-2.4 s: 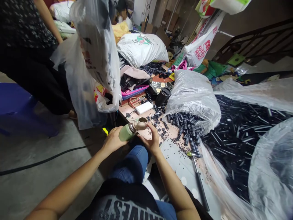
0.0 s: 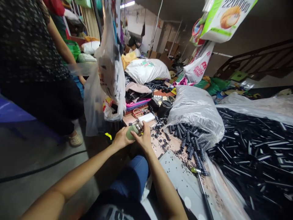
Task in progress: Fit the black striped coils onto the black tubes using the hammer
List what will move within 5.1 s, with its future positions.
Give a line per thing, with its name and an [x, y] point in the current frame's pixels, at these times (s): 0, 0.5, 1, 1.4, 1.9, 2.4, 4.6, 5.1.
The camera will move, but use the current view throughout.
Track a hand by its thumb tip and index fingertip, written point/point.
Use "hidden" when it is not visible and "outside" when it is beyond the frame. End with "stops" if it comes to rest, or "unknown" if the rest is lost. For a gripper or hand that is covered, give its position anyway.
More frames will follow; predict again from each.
green thermos bottle: [134, 131] [125, 125] [135, 109] [150, 98] [153, 103] [154, 102] [153, 105] [153, 105]
left hand: [134, 140]/[132, 130] [130, 131]/[123, 121] [141, 113]/[134, 107] [154, 104]/[149, 96] [157, 106]/[152, 99] [158, 106]/[152, 99] [177, 144]/[178, 138] unknown
right hand: [132, 132]/[143, 121] [141, 113]/[143, 109] [147, 112]/[147, 112] [151, 113]/[150, 114] [155, 114]/[154, 115] [155, 116]/[154, 117] [194, 153]/[195, 149] unknown

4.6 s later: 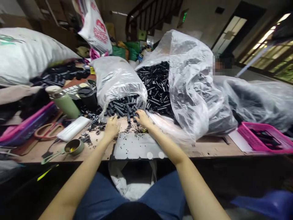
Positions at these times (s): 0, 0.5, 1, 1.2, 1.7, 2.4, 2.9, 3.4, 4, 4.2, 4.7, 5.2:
hammer with black handle: [148, 149] [148, 149] [148, 149] [148, 149] [148, 149] [148, 149] [148, 149] [148, 149] [148, 149] [148, 149] [148, 149] [149, 139]
bunch of black striped coils: [125, 106] [125, 108] [125, 110] [125, 112] [124, 116] stops
black striped coil: hidden hidden hidden hidden [130, 134] [130, 134] [130, 137] [123, 143] [131, 150] [132, 150] [131, 148] [139, 141]
black plastic tube: hidden hidden hidden hidden [156, 110] [140, 138] [141, 148] [143, 148] [133, 147] [133, 147] [133, 145] [140, 141]

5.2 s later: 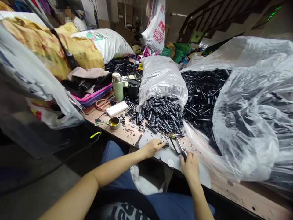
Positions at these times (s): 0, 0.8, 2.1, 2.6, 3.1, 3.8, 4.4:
hammer with black handle: [181, 149] [184, 159] [194, 157] [202, 164] stops
black striped coil: [164, 145] [162, 146] [160, 154] hidden hidden hidden hidden
black plastic tube: [166, 145] [164, 147] [162, 155] hidden hidden hidden hidden
black plastic tube: [174, 145] [174, 145] [174, 145] [176, 160] [175, 156] [176, 149] [176, 153]
black striped coil: hidden hidden hidden hidden [153, 128] [164, 150] [165, 153]
left hand: [160, 147]/[166, 144] [158, 146]/[163, 145] [155, 155]/[162, 152] [167, 160]/[169, 160] [157, 134]/[158, 133] [171, 139]/[171, 138] [173, 142]/[173, 143]
right hand: [181, 155]/[183, 149] [186, 162]/[183, 168] [191, 157]/[194, 158] [172, 164]/[171, 156] [165, 162]/[175, 147] [159, 161]/[173, 138] [162, 162]/[173, 141]

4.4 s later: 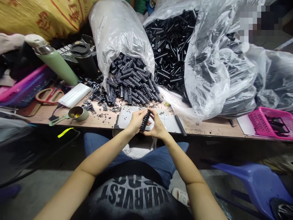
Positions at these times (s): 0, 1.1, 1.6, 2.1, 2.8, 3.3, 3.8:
hammer with black handle: [177, 119] [172, 120] [148, 128] [169, 119] [172, 123] stops
black striped coil: hidden hidden hidden [129, 96] [138, 109] [139, 116] [135, 115]
black plastic tube: hidden hidden hidden hidden [174, 86] [148, 113] [150, 116]
left hand: [149, 109]/[150, 110] [144, 120]/[151, 116] [153, 127]/[154, 117] [135, 101]/[133, 98] [142, 112]/[140, 111] [149, 108]/[145, 110] [138, 106]/[141, 108]
right hand: [143, 131]/[149, 108] [173, 124]/[171, 127] [153, 134]/[153, 136] [172, 120]/[173, 122] [173, 87]/[174, 87] [146, 122]/[143, 113] [145, 125]/[150, 105]

